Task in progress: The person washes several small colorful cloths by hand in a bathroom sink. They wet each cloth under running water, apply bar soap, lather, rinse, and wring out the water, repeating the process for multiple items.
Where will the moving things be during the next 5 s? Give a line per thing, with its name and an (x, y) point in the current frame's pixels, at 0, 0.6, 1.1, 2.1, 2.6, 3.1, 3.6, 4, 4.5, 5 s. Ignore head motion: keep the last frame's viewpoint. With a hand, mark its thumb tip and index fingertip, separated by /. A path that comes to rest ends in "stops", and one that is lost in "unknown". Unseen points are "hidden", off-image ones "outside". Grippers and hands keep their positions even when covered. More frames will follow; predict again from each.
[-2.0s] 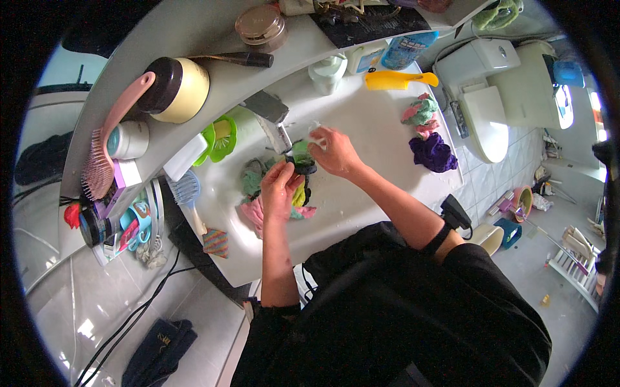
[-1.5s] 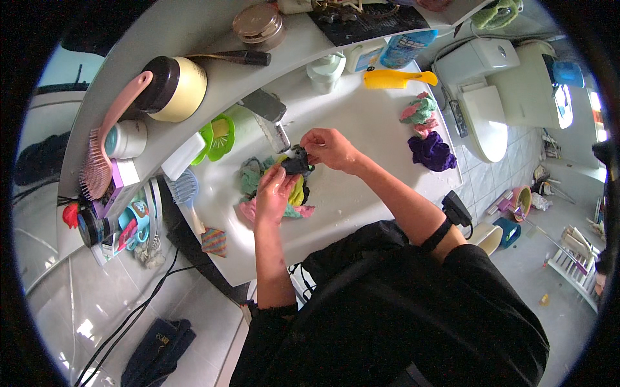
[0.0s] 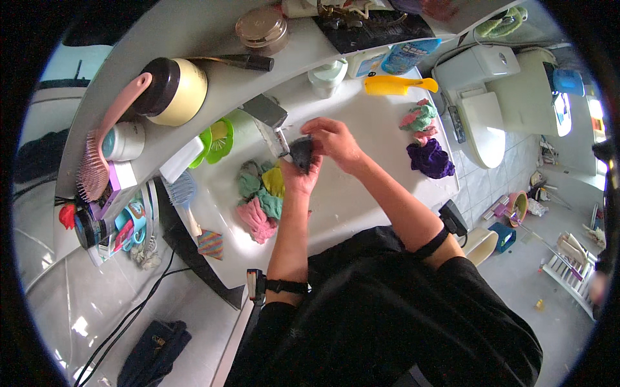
small black cloth: (302, 153) (288, 169) (305, 161) (304, 159) (300, 160) (299, 157) (309, 166) (336, 168) (342, 156) (303, 150)
left hand: (287, 145)/(300, 136) (276, 167)/(274, 155) (294, 149)/(288, 139) (298, 168)/(288, 148) (280, 185)/(270, 172) (291, 150)/(291, 143) (288, 147)/(302, 151) (327, 153)/(318, 129) (292, 185)/(301, 178) (292, 179)/(289, 168)
right hand: (313, 130)/(304, 129) (286, 151)/(271, 156) (296, 142)/(284, 149) (298, 140)/(283, 149) (298, 127)/(295, 144) (317, 134)/(307, 145) (333, 148)/(324, 155) (331, 139)/(317, 149) (337, 128)/(342, 149) (301, 134)/(298, 143)

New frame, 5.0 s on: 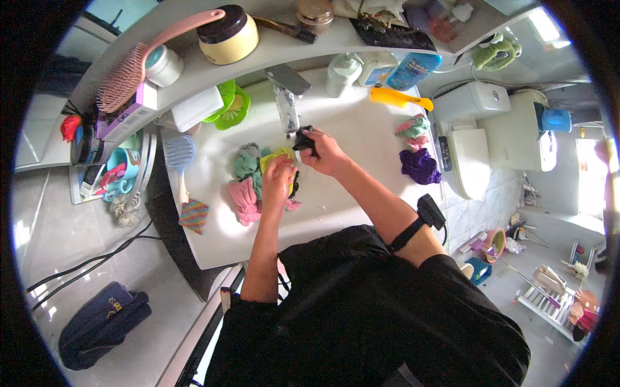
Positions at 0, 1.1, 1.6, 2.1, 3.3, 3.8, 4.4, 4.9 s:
small black cloth: (305, 141) (287, 150) (302, 143) (291, 146) (295, 150) (294, 152) (299, 146) (327, 154)
left hand: (289, 165)/(288, 156) (287, 141)/(284, 140) (307, 142)/(305, 131) (291, 147)/(285, 136) (287, 142)/(287, 147) (288, 152)/(284, 151) (299, 151)/(297, 145) (306, 181)/(300, 161)
right hand: (306, 126)/(301, 134) (288, 147)/(285, 146) (307, 125)/(303, 135) (299, 142)/(295, 145) (297, 140)/(296, 141) (294, 145)/(290, 140) (299, 136)/(305, 131) (329, 127)/(325, 137)

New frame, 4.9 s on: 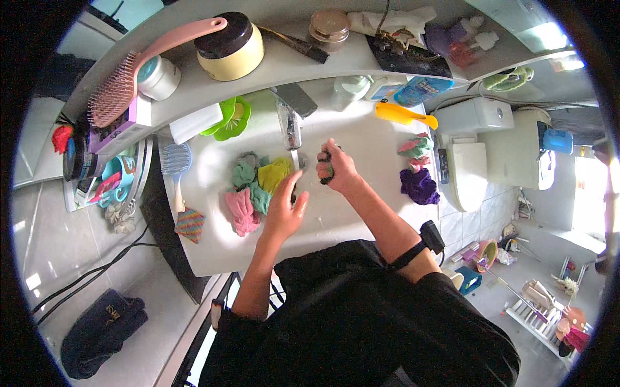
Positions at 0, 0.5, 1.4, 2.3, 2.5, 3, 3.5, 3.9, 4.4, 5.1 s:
small black cloth: (327, 169) (331, 176) (338, 190) hidden hidden (406, 150) stops
yellow and black cloth: (274, 174) (274, 174) (274, 174) (274, 174) (274, 174) (274, 174) (278, 172) (239, 188) (265, 193) (352, 174)
left hand: (305, 196)/(300, 176) (339, 191)/(336, 171) (322, 153)/(326, 173) (328, 180)/(329, 173) (332, 193)/(335, 192) (321, 218)/(318, 211) (271, 175)/(264, 177) (201, 188)/(209, 187) (260, 196)/(262, 196) (253, 214)/(244, 204)
right hand: (330, 139)/(325, 150) (338, 148)/(323, 162) (347, 162)/(323, 167) (368, 155)/(363, 171) (362, 158)/(361, 177) (397, 158)/(403, 139) (404, 152)/(423, 125) (400, 166)/(417, 142) (339, 196)/(339, 181) (358, 170)/(360, 164)

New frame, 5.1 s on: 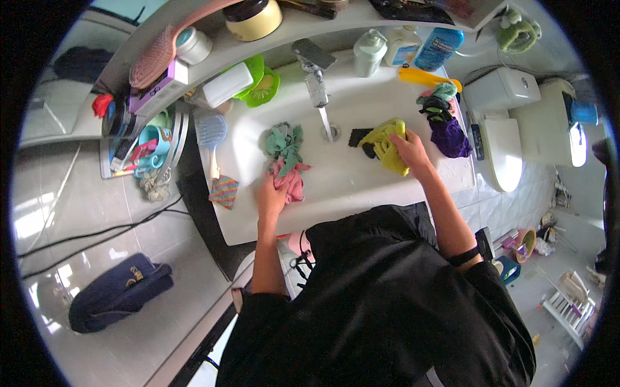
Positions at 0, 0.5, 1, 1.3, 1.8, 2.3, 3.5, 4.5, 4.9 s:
yellow and black cloth: (385, 144) (377, 133) (386, 139) stops
pink and mint cloth: (288, 178) (279, 177) (269, 191) (284, 164) (330, 149) (330, 117) (323, 120) (338, 142) hidden
left hand: (287, 183)/(278, 174) (255, 175)/(249, 164) (233, 166)/(233, 159) (229, 149)/(240, 134) (311, 135)/(311, 134) (330, 126)/(322, 121) (325, 118)/(318, 107) (340, 144)/(331, 137) (337, 136)/(335, 138)
right hand: (389, 135)/(391, 132) (372, 146)/(372, 133) (306, 177)/(298, 152) (322, 133)/(302, 147) (325, 123)/(318, 133) (341, 109)/(326, 117) (336, 115)/(319, 119) (338, 130)/(332, 141) (336, 132)/(329, 139)

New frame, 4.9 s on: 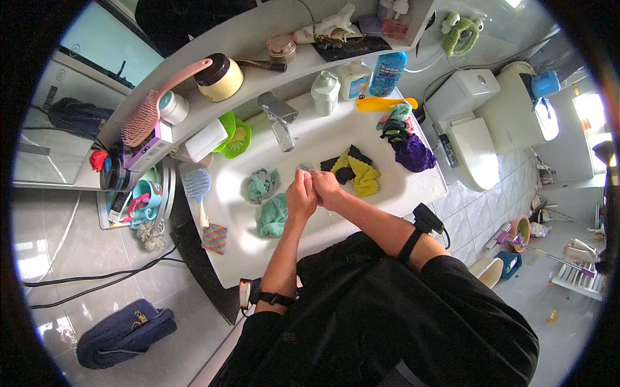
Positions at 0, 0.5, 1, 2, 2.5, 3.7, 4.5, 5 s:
pink and mint cloth: hidden hidden hidden (296, 207) (298, 205) (331, 189) (334, 195) (341, 195)
white bar of soap: (205, 140) (205, 140) (205, 140) (205, 140) (205, 140) (230, 143) (335, 166) (339, 164)
left hand: (309, 175)/(308, 177) (299, 172)/(302, 180) (299, 174)/(302, 181) (287, 195)/(283, 205) (291, 192)/(286, 202) (243, 154)/(226, 132) (333, 184)/(328, 152) (338, 188)/(334, 156)
right hand: (309, 171)/(304, 179) (308, 167)/(307, 175) (307, 171)/(308, 183) (352, 183)/(349, 184) (369, 196)/(367, 190) (348, 158)/(314, 169) (363, 143)/(319, 148) (362, 145)/(328, 152)

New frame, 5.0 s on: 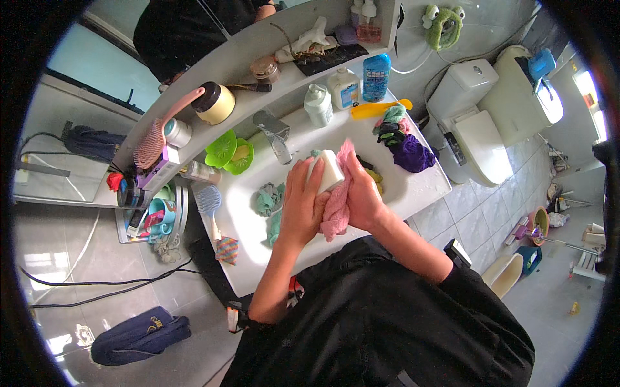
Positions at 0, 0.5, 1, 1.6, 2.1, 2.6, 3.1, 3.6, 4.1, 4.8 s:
pink and mint cloth: (336, 201) (311, 193) (318, 202) (317, 195) (316, 203) (312, 200) (309, 196) (305, 193) (307, 196) (294, 208)
white bar of soap: (327, 171) (300, 177) (298, 197) (302, 194) (308, 194) (311, 195) (307, 194) (319, 189) (323, 191) (307, 191)
left hand: (332, 194)/(325, 164) (278, 136)/(276, 116) (267, 185)/(286, 183) (300, 175)/(290, 170) (298, 174)/(298, 175) (310, 173)/(301, 172) (299, 178)/(293, 176) (298, 142)/(287, 117) (294, 188)/(308, 179) (283, 199)/(277, 195)
right hand: (352, 151)/(320, 161) (317, 155)/(297, 166) (302, 162)/(288, 181) (321, 170)/(309, 182) (310, 170)/(298, 185) (316, 162)/(296, 174) (304, 171)/(292, 180) (312, 168)/(306, 177) (313, 161)/(306, 180) (300, 183)/(302, 182)

